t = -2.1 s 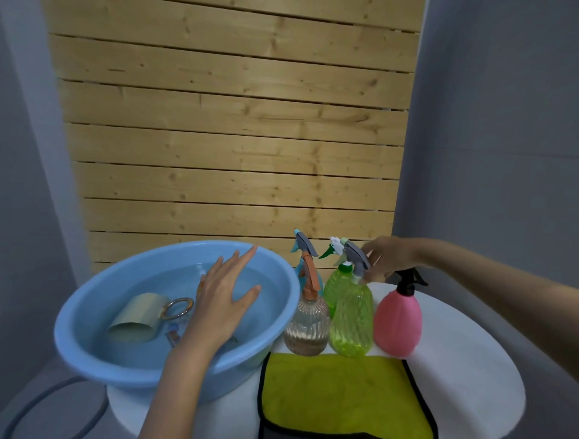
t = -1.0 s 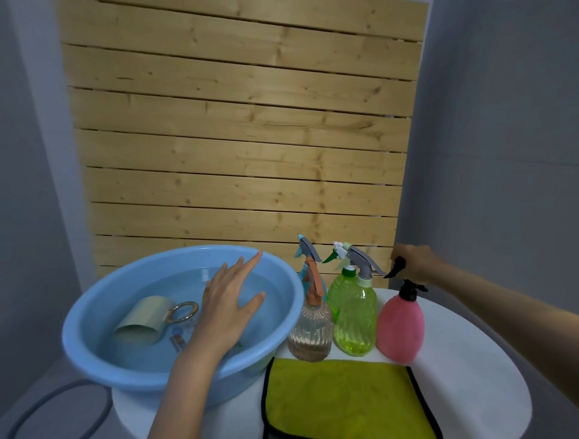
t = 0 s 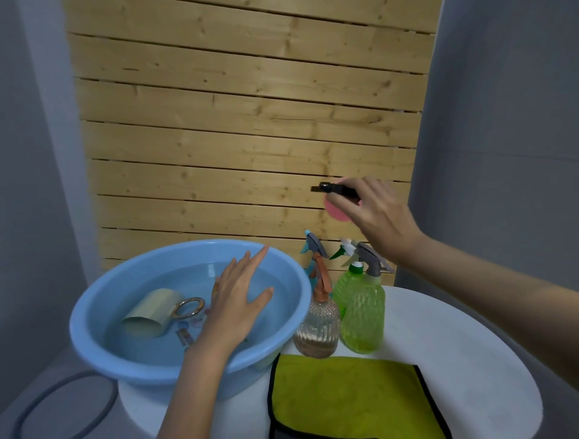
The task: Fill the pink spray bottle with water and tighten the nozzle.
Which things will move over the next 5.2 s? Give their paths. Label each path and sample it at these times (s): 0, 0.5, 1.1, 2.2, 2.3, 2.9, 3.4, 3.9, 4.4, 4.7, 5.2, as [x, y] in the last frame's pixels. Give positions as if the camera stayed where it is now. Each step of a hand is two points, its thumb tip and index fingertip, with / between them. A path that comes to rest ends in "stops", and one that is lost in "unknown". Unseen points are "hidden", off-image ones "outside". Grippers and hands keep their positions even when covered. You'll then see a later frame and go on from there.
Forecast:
pink spray bottle body: [337, 206] [246, 250] [197, 288] [201, 295] [203, 295] [202, 300] [204, 297] [232, 287] [251, 288] stops
black spray nozzle with tube: [340, 190] [280, 237] [259, 261] [258, 254] [258, 253] [305, 242] [350, 229] [359, 281] [374, 342] [365, 347] [370, 384]
left hand: [274, 284]/[268, 241] [273, 287]/[231, 222] [238, 297]/[231, 255] [243, 299]/[232, 256] [244, 301]/[233, 257] [243, 309]/[230, 264] [243, 307]/[234, 262] [263, 303]/[260, 258] [281, 302]/[279, 256] stops
right hand: [359, 195]/[338, 190] [314, 243]/[282, 221] [277, 254]/[279, 252] [260, 267]/[256, 236] [265, 273]/[261, 208] [308, 246]/[300, 237] [364, 213]/[354, 208] [370, 264]/[363, 271] [380, 327]/[371, 327] [369, 339]/[369, 342] [350, 280]/[353, 277]

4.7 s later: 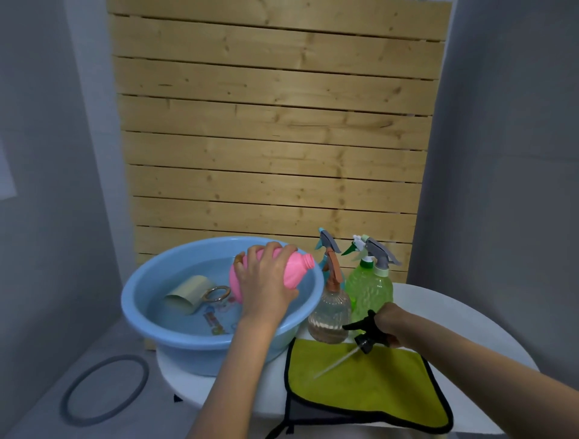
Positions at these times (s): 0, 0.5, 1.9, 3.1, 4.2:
pink spray bottle body: [270, 274] [268, 275] [188, 268] [177, 263] [193, 283]
black spray nozzle with tube: [371, 331] [375, 363] hidden hidden hidden
beige cup with ring handle: [190, 294] [190, 294] hidden [206, 271] [212, 226]
left hand: [295, 284]/[294, 245] [294, 286]/[291, 247] [211, 251]/[180, 234] [204, 271]/[162, 246] [216, 287]/[185, 261]
right hand: [376, 326]/[376, 328] [358, 271]/[362, 269] [207, 300]/[211, 292] [233, 276]/[231, 283] [245, 235]/[247, 252]

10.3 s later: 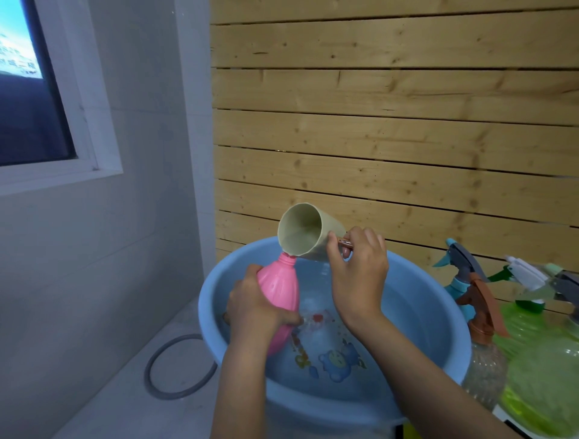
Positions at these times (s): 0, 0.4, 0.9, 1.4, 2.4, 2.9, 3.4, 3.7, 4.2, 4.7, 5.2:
pink spray bottle body: [277, 303] [277, 304] [277, 303] [277, 304] [277, 305] [277, 302] [275, 290] [279, 296] stops
beige cup with ring handle: [310, 232] [310, 233] [310, 231] [310, 231] [310, 230] [311, 231] [324, 249] [324, 241] [314, 226] stops
left hand: [305, 317]/[268, 268] [303, 318]/[268, 269] [304, 317]/[269, 267] [304, 317]/[269, 267] [305, 319]/[269, 269] [304, 312]/[268, 266] [306, 300]/[264, 255] [308, 305]/[268, 260] stops
right hand: [334, 235]/[344, 250] [332, 234]/[343, 250] [332, 234]/[343, 250] [331, 234]/[342, 248] [332, 233]/[342, 250] [335, 233]/[346, 251] [355, 243]/[357, 263] [356, 238]/[358, 261] [338, 230]/[348, 249] [336, 230]/[343, 245] [333, 229]/[341, 244]

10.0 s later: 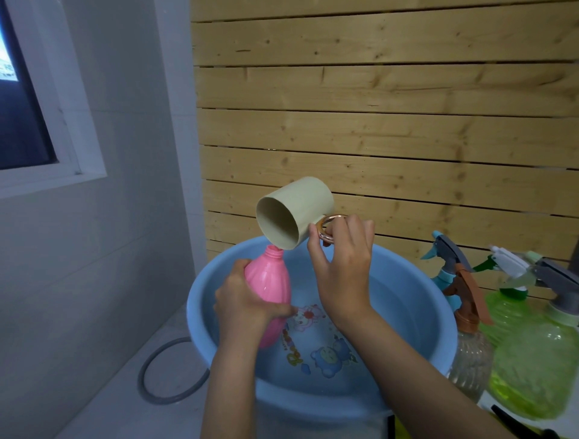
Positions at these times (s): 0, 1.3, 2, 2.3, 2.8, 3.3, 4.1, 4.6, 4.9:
beige cup with ring handle: [295, 212] [315, 239] [313, 293] [311, 302] [313, 303] [313, 277] [305, 245] stops
left hand: [299, 302]/[257, 259] [300, 303]/[260, 261] [301, 304]/[259, 260] [301, 304]/[261, 262] [300, 304]/[259, 262] [298, 308]/[259, 266] [297, 314]/[259, 270] stops
right hand: [317, 224]/[324, 234] [330, 245]/[333, 248] [327, 267]/[325, 268] [322, 276]/[322, 270] [324, 277]/[335, 286] [338, 256]/[349, 276] [336, 235]/[344, 253] stops

